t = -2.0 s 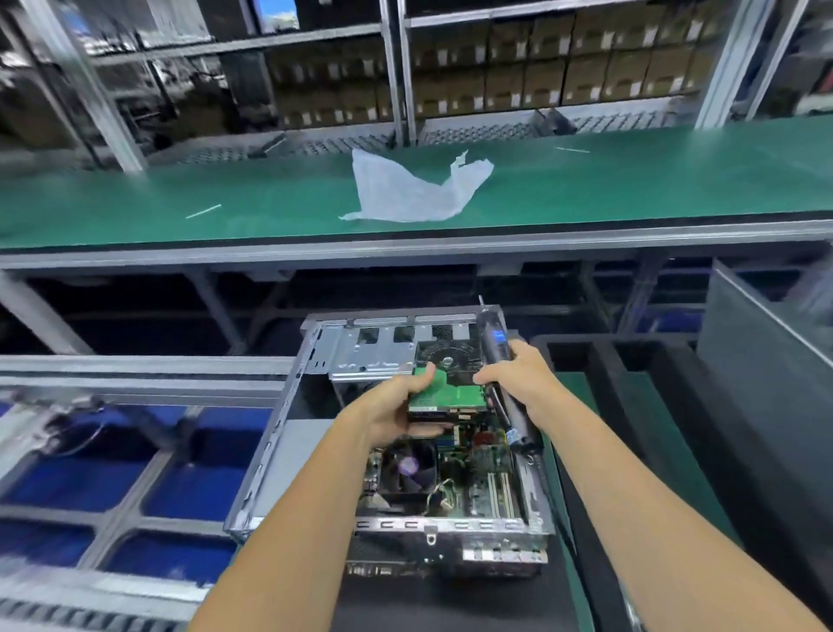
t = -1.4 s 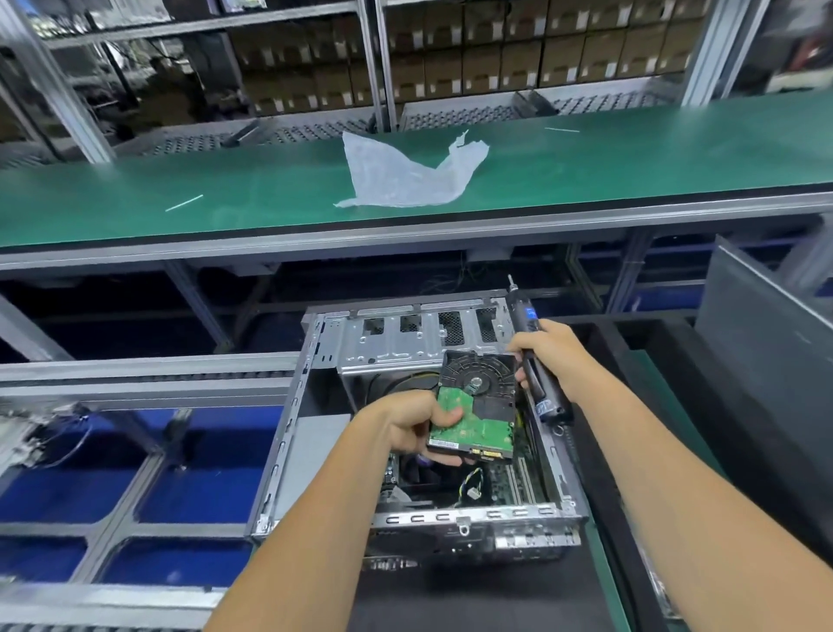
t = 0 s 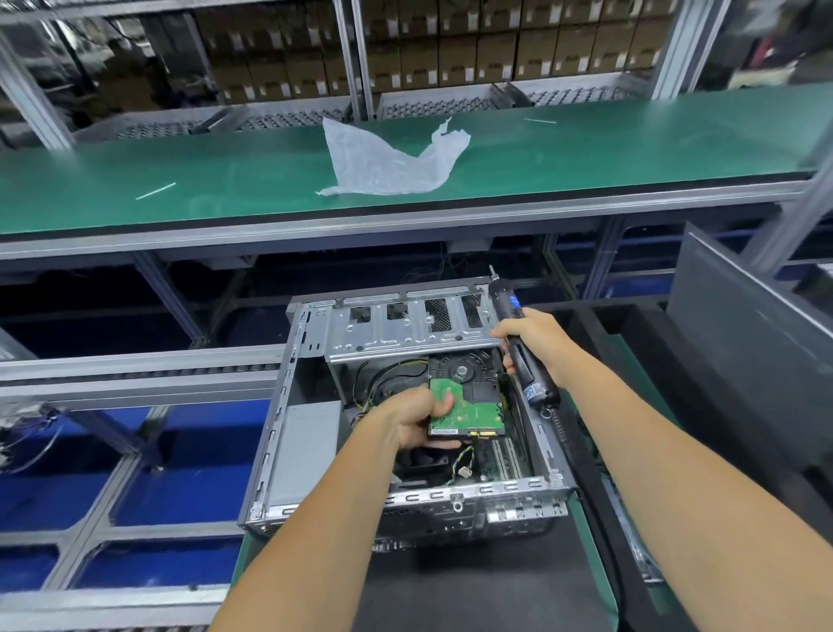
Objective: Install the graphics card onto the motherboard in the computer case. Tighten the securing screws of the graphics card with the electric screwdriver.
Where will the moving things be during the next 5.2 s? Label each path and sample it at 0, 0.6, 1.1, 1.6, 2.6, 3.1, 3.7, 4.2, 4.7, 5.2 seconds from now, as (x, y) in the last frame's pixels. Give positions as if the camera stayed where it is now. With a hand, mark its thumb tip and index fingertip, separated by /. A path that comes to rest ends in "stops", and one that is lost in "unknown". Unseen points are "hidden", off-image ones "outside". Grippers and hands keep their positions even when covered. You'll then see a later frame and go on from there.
hard drive with green circuit board: (466, 396) (472, 374) (466, 356) (456, 333) (451, 327) stops
black corded electric screwdriver: (522, 343) (520, 343) (519, 340) (519, 341) (707, 427) (741, 492) (728, 485) (724, 443) (718, 415) (695, 416)
small screw: hidden hidden hidden hidden hidden hidden hidden hidden (610, 349) (591, 350)
left hand: (455, 407)/(460, 403) (465, 379)/(464, 375) (470, 372)/(467, 364) (464, 360)/(444, 364) (647, 380)/(632, 393) (643, 482)/(640, 483) (638, 497)/(645, 505) (629, 379)/(640, 376) (602, 337)/(615, 338) (585, 345)/(594, 343)
right hand: (491, 336)/(503, 330) (490, 333)/(499, 327) (488, 331)/(499, 325) (489, 330)/(497, 324) (673, 426)/(690, 409) (709, 479)/(721, 472) (697, 474)/(705, 465) (690, 431)/(700, 425) (685, 407)/(688, 400) (667, 410)/(664, 394)

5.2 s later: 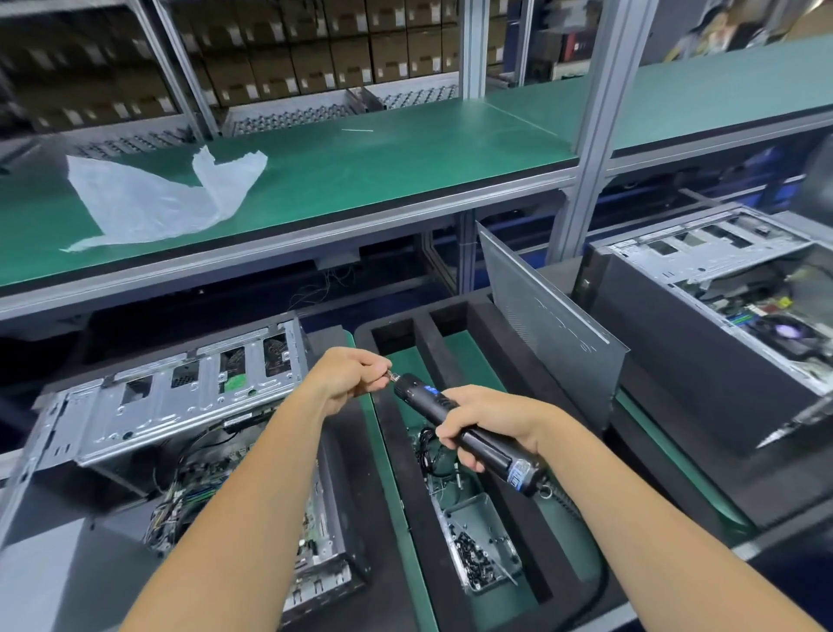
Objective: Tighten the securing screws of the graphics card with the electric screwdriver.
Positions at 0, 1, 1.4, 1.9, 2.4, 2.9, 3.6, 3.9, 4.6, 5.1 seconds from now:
black corded electric screwdriver: (466, 433) (447, 400) (411, 388) (357, 335) (323, 300) (272, 297) (259, 298) (261, 303) (257, 364) (160, 360)
small screw: (389, 375) hidden hidden hidden hidden hidden (199, 363) (208, 374) (213, 464) (188, 515)
left hand: (383, 372)/(389, 369) (381, 395)/(407, 332) (368, 372)/(386, 358) (343, 345)/(331, 341) (303, 329)/(296, 323) (257, 342)/(245, 312) (206, 373)/(221, 374) (219, 382)/(231, 391) (230, 450)/(218, 478) (224, 483)/(198, 524)
right hand: (439, 434)/(439, 416) (414, 397)/(412, 387) (369, 371)/(375, 385) (306, 387)/(335, 424) (301, 279)/(311, 297) (244, 289)/(261, 295) (229, 280)/(260, 280) (234, 289)/(252, 297) (214, 348)/(229, 364) (91, 351)/(112, 345)

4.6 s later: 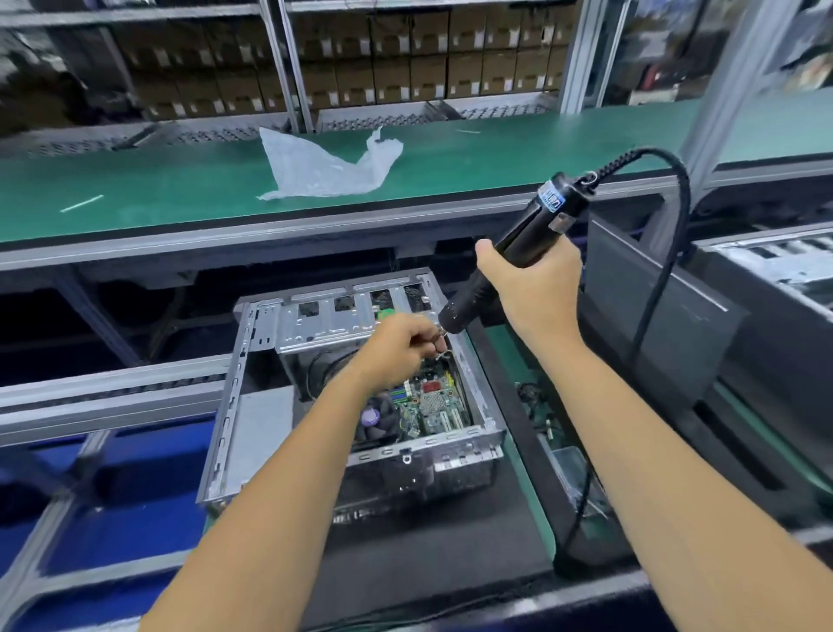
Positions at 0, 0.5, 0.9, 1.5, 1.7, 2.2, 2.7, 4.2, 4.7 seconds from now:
black corded electric screwdriver: (515, 251) (512, 217) (443, 151) (407, 189) (394, 202) (367, 209) (366, 210) (391, 194) (583, 225)
small screw: (439, 336) (459, 347) (416, 277) (391, 281) (386, 289) (371, 291) (371, 293) hidden hidden
left hand: (419, 346)/(425, 356) (441, 354)/(441, 368) (412, 290)/(413, 301) (393, 293)/(396, 286) (390, 304)/(391, 299) (372, 302)/(372, 300) (372, 301)/(374, 300) (374, 304)/(372, 304) (519, 287)/(515, 295)
right hand: (480, 240)/(500, 248) (466, 208)/(493, 202) (406, 145)/(426, 133) (373, 185)/(398, 173) (361, 181)/(382, 190) (340, 196)/(356, 201) (339, 207)/(357, 203) (359, 185)/(378, 191) (551, 204)/(568, 221)

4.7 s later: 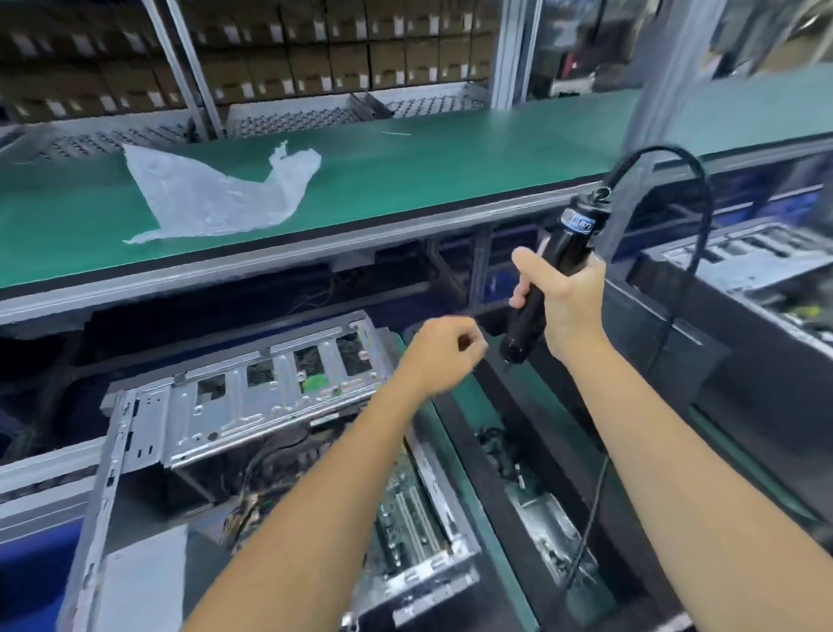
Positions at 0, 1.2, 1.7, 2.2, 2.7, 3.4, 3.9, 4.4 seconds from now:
black corded electric screwdriver: (553, 278) (594, 421) (603, 417) (621, 386) (608, 423) (597, 423) (596, 424) (623, 377)
left hand: (479, 342)/(476, 354) (537, 495)/(534, 494) (541, 496)/(536, 494) (547, 470)/(538, 482) (551, 502)/(546, 500) (563, 519)/(569, 520) (558, 513)/(559, 516) (551, 439)/(569, 453)
right hand: (512, 250)/(534, 272) (566, 408)/(582, 417) (575, 401)/(592, 410) (592, 367)/(608, 376) (577, 407)/(592, 414) (572, 409)/(577, 414) (570, 411)/(577, 414) (589, 360)/(608, 367)

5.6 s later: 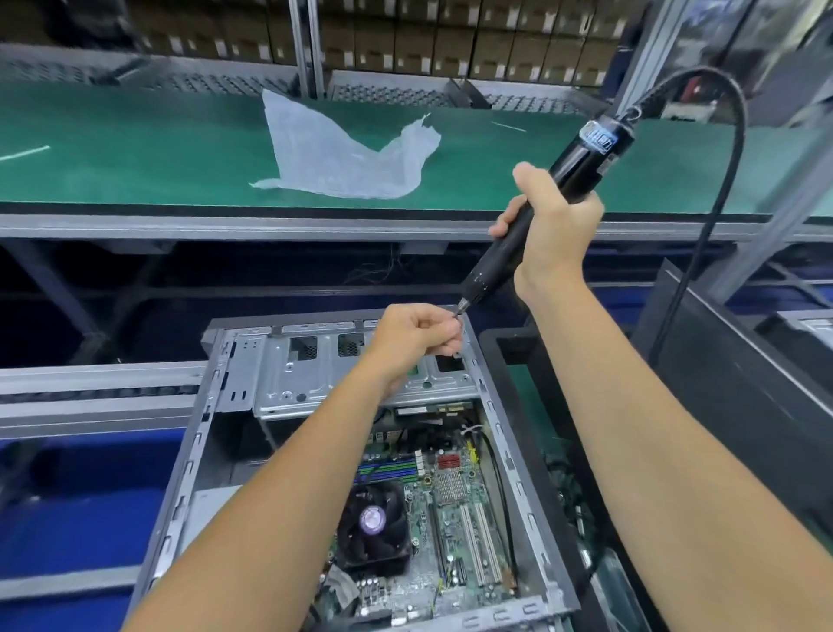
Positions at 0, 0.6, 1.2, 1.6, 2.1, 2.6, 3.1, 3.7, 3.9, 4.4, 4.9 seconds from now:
black corded electric screwdriver: (544, 208) (537, 219) (525, 224) (521, 226) (516, 234) (492, 248) (491, 248) (484, 252) stops
small screw: (456, 317) (457, 320) (450, 319) (459, 327) (469, 335) (462, 339) (462, 338) (462, 342) (463, 343) hidden hidden
left hand: (454, 326)/(460, 324) (448, 324)/(459, 325) (443, 324)/(455, 317) (449, 332)/(463, 329) (458, 334)/(474, 322) (438, 337)/(459, 328) (459, 346)/(460, 342) (447, 339)/(458, 340) (441, 349)/(460, 345) (444, 348)/(461, 344) (445, 350)/(454, 349)
right hand: (512, 170)/(539, 185) (505, 189)/(529, 203) (496, 193)/(515, 207) (487, 197)/(508, 209) (481, 208)/(501, 219) (459, 227)/(478, 235) (460, 227)/(476, 238) (450, 237)/(466, 252) (447, 240)/(461, 252) (450, 242)/(463, 255) (451, 247)/(467, 258)

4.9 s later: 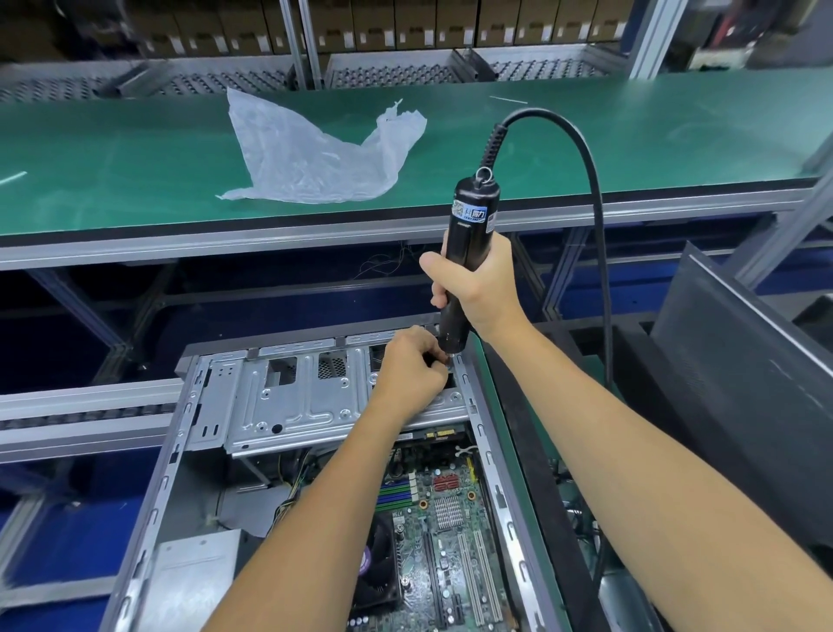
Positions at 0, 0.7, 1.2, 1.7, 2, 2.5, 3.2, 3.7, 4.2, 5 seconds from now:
black corded electric screwdriver: (465, 265) (464, 268) (756, 314) outside outside (805, 471) (739, 542) (753, 536) (765, 545) (771, 552)
left hand: (433, 365)/(442, 365) (437, 364)/(446, 370) (434, 355)/(436, 370) (462, 355)/(462, 345) (472, 382)/(482, 381) (685, 475)/(673, 472) (615, 581)/(613, 577) (614, 582)/(614, 571) (640, 596)/(634, 587) (653, 578)/(654, 588)
right hand: (424, 258)/(443, 268) (419, 251)/(442, 266) (707, 263)/(724, 291) outside (832, 379)/(815, 409) (756, 425)/(776, 452) (707, 502)/(712, 520) (715, 498)/(732, 521) (715, 503)/(742, 527) (722, 511)/(753, 535)

